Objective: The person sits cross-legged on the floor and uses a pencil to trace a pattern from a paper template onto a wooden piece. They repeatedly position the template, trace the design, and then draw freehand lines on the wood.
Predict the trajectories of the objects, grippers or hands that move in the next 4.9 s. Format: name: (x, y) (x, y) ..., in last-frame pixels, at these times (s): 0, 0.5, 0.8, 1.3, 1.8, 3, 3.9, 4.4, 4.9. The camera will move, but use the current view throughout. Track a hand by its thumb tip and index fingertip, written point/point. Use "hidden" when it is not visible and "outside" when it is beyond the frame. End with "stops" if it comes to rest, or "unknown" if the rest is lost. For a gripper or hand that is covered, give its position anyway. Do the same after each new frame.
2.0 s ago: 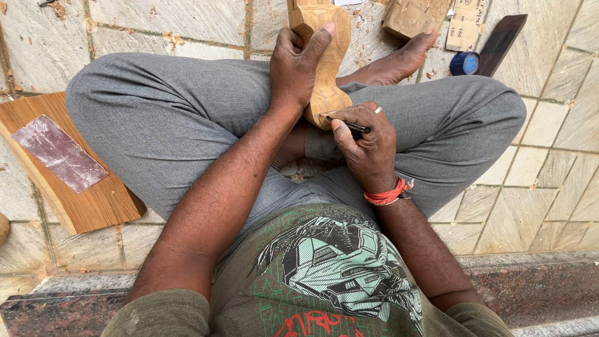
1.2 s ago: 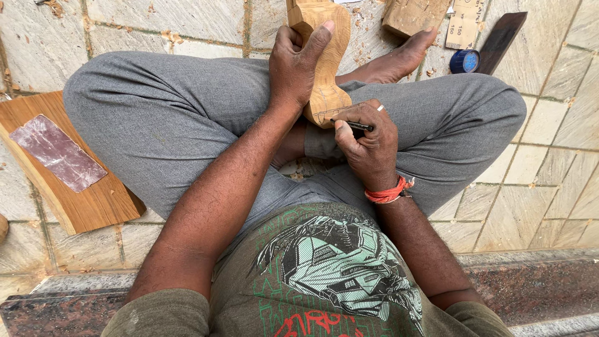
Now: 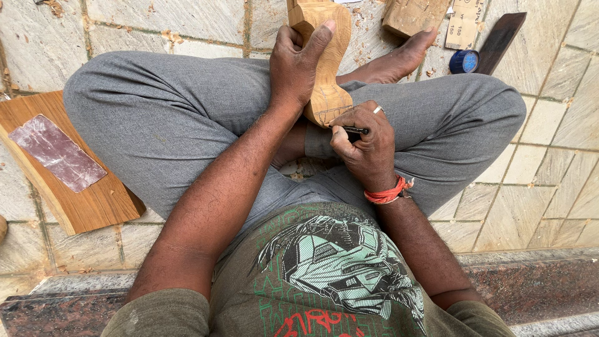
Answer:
black and silver pencil: (349, 128) (349, 126) (350, 123) (352, 128) (384, 120) (360, 126) (364, 126) (368, 122) (361, 122)
right hand: (338, 130)/(337, 126) (332, 124)/(333, 120) (335, 120)/(336, 115) (338, 128)/(338, 125) (372, 120)/(374, 113) (347, 126)/(349, 120) (353, 125)/(355, 123) (357, 121)/(359, 117) (350, 121)/(350, 113)

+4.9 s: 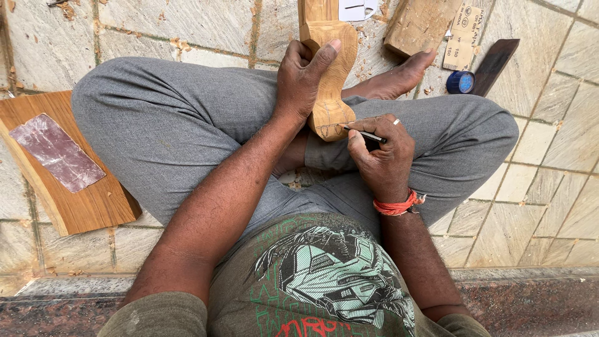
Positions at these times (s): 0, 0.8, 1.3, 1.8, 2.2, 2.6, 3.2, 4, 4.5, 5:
carved wooden furniture leg with pencil marks: (332, 56) (332, 57) (332, 57) (332, 57) (330, 57) (330, 57) (331, 56) (293, 36) (285, 35) (290, 21)
black and silver pencil: (364, 134) (361, 136) (364, 139) (367, 136) (362, 141) (396, 131) (375, 132) (419, 116) (368, 104) (373, 90)
left hand: (333, 50)/(319, 56) (333, 51)/(319, 56) (334, 50)/(319, 54) (333, 51)/(318, 56) (334, 51)/(318, 56) (333, 51)/(317, 57) (333, 49)/(319, 55) (280, 30)/(291, 21) (267, 34)/(283, 19) (291, 37)/(278, 8)
right hand: (353, 132)/(354, 125) (351, 136)/(352, 131) (352, 141)/(354, 136) (356, 136)/(357, 129) (352, 141)/(354, 136) (385, 127)/(385, 125) (363, 130)/(364, 127) (418, 122)/(410, 101) (335, 132)/(368, 80) (343, 104)/(363, 67)

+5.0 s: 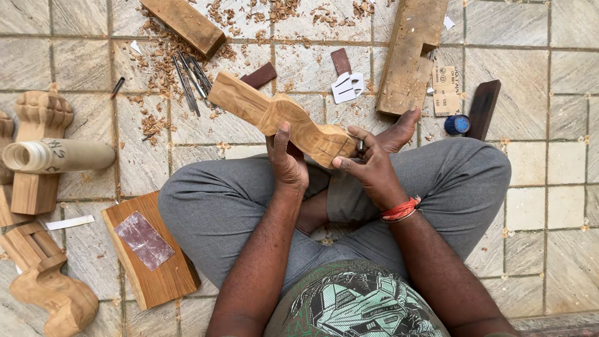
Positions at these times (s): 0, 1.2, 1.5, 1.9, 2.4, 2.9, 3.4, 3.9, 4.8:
carved wooden furniture leg with pencil marks: (283, 117) (273, 121) stops
black and silver pencil: (361, 146) (367, 82) (364, 78) (360, 73) (354, 66) stops
curled dark red sandpaper piece: (259, 76) (259, 76) (259, 76) (262, 72) (307, 102) (319, 112) (313, 102) (312, 90) (326, 63)
left hand: (285, 127)/(277, 108) (302, 111)/(304, 107) (240, 103)/(237, 97) (259, 87)/(244, 72) (309, 118)/(299, 69) (292, 126)/(296, 107) (290, 122)/(290, 109) (291, 121)/(290, 109) (295, 127)/(290, 106)
right hand: (336, 162)/(350, 131) (350, 88)/(365, 72) (366, 75)/(370, 61) (351, 78)/(356, 57) (318, 116)/(329, 83) (322, 135)/(321, 109) (325, 128)/(313, 95) (306, 122)/(311, 87) (334, 81)/(315, 57)

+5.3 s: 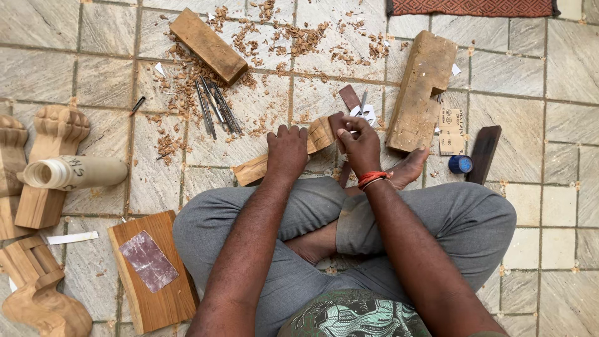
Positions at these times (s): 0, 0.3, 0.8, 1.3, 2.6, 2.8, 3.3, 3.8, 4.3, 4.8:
carved wooden furniture leg with pencil marks: (286, 151) (284, 152) (283, 154) (286, 156) (288, 151) (295, 147) (298, 156) stops
curled dark red sandpaper piece: (338, 126) (328, 129) (316, 116) (313, 117) (328, 113) stops
left hand: (303, 155)/(298, 135) (303, 154)/(298, 134) (301, 148)/(299, 137) (301, 150)/(297, 137) (300, 142)/(297, 133) (302, 142)/(296, 132) (233, 114)/(221, 118) (222, 124)/(213, 131) (229, 132)/(225, 132) (209, 133)/(202, 133)
right hand: (339, 130)/(343, 118) (328, 142)/(329, 119) (311, 146)/(316, 112) (315, 143)/(314, 113) (348, 135)/(347, 130) (338, 142)/(341, 137) (350, 128)/(350, 125) (361, 118)/(355, 116) (361, 119)/(356, 119) (362, 120)/(357, 121)

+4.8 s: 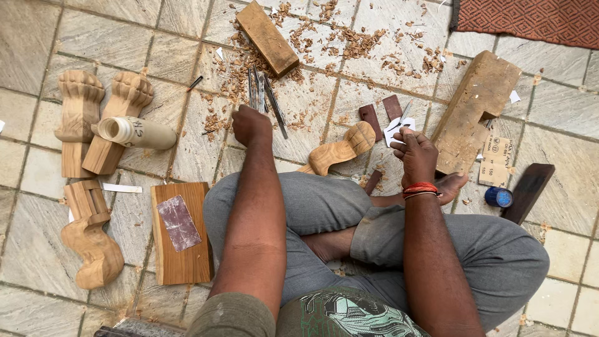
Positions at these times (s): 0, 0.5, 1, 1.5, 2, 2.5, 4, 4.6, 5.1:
carved wooden furniture leg with pencil marks: (333, 153) (333, 153) (333, 153) (333, 153) (341, 149) (342, 146) (342, 147) stops
thin steel carving chisel: hidden hidden (264, 94) (356, 98) (370, 124) (371, 138) (375, 137) (417, 133) (419, 161)
left hand: (257, 118)/(251, 116) (282, 120)/(272, 126) (266, 115)/(258, 117) (349, 123)/(344, 125) (348, 165)/(334, 140) (346, 165)/(335, 139) (345, 164)/(335, 139) (347, 157)/(337, 142) (355, 163)/(341, 144)
right hand: (405, 130)/(400, 131) (402, 134)/(398, 134) (407, 135)/(403, 136) (379, 137)/(386, 113) (371, 124)/(377, 125) (376, 140)/(379, 134) (381, 137)/(372, 127) (414, 156)/(424, 154) (430, 125)/(423, 124)

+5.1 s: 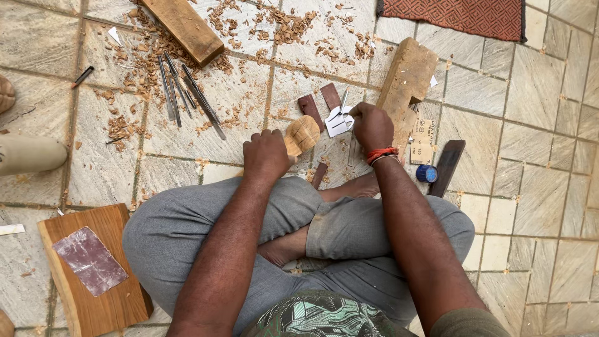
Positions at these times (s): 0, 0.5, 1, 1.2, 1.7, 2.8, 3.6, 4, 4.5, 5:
black and silver pencil: (343, 101) (343, 101) (353, 106) (357, 108) (353, 110) (320, 118) (326, 119) stops
white paper template with slits: (339, 121) (339, 121) (339, 121) (339, 121) (338, 127) (301, 138) (303, 138) (306, 135) stops
left hand: (291, 161)/(274, 141) (285, 146)/(274, 138) (286, 142)/(270, 133) (285, 141)/(269, 133) (283, 136)/(266, 128) (298, 144)/(285, 137) (296, 144)/(284, 134) (290, 154)/(294, 140) (294, 151)/(296, 144) (295, 150)/(300, 134)
right hand: (358, 115)/(352, 115) (352, 110)/(362, 86) (357, 117)/(359, 94) (353, 121)/(371, 88) (343, 127)/(351, 106) (311, 123)/(312, 118) (313, 128)/(319, 127) stops

